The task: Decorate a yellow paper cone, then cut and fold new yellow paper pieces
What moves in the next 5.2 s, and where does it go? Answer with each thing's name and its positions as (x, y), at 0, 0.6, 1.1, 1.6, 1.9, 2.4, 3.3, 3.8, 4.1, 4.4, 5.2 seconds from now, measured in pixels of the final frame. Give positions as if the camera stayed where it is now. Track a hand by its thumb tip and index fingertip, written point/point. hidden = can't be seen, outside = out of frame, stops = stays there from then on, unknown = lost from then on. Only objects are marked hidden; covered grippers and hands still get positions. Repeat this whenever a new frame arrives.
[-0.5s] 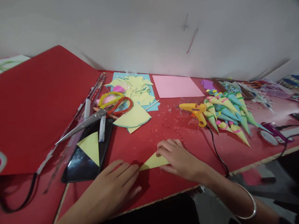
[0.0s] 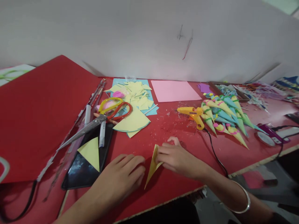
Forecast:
folded yellow paper sector: (153, 164) (154, 149) (151, 138) stops
yellow hot glue gun: (193, 114) (193, 114) (194, 114) (198, 114) (180, 134) (175, 136) (175, 135) (175, 133) (177, 130) (177, 127) (177, 118)
left hand: (141, 169)/(143, 173) (149, 162)/(155, 157) (151, 157)/(157, 142) (150, 158)/(155, 140) stops
right hand: (159, 160)/(159, 165) (169, 153)/(163, 154) (193, 124)/(200, 115) (194, 124)/(200, 122) (180, 142)/(186, 134) (182, 143)/(181, 136) (186, 140)/(183, 136) (185, 138)/(182, 134) (186, 136)/(184, 133) (186, 133)/(183, 129) (185, 125)/(185, 122)

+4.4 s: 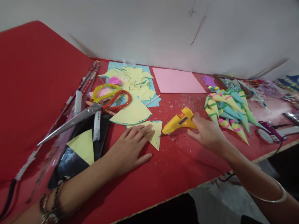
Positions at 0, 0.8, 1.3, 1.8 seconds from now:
folded yellow paper sector: (153, 131) (153, 131) (153, 131) (154, 137)
yellow hot glue gun: (180, 121) (181, 111) (181, 109) (200, 106)
left hand: (151, 154)/(155, 132) (151, 154)/(155, 132) (151, 154)/(155, 132) (152, 163)/(152, 125)
right hand: (190, 128)/(187, 123) (189, 119)/(189, 116) (189, 117)/(188, 114) (195, 115)/(199, 109)

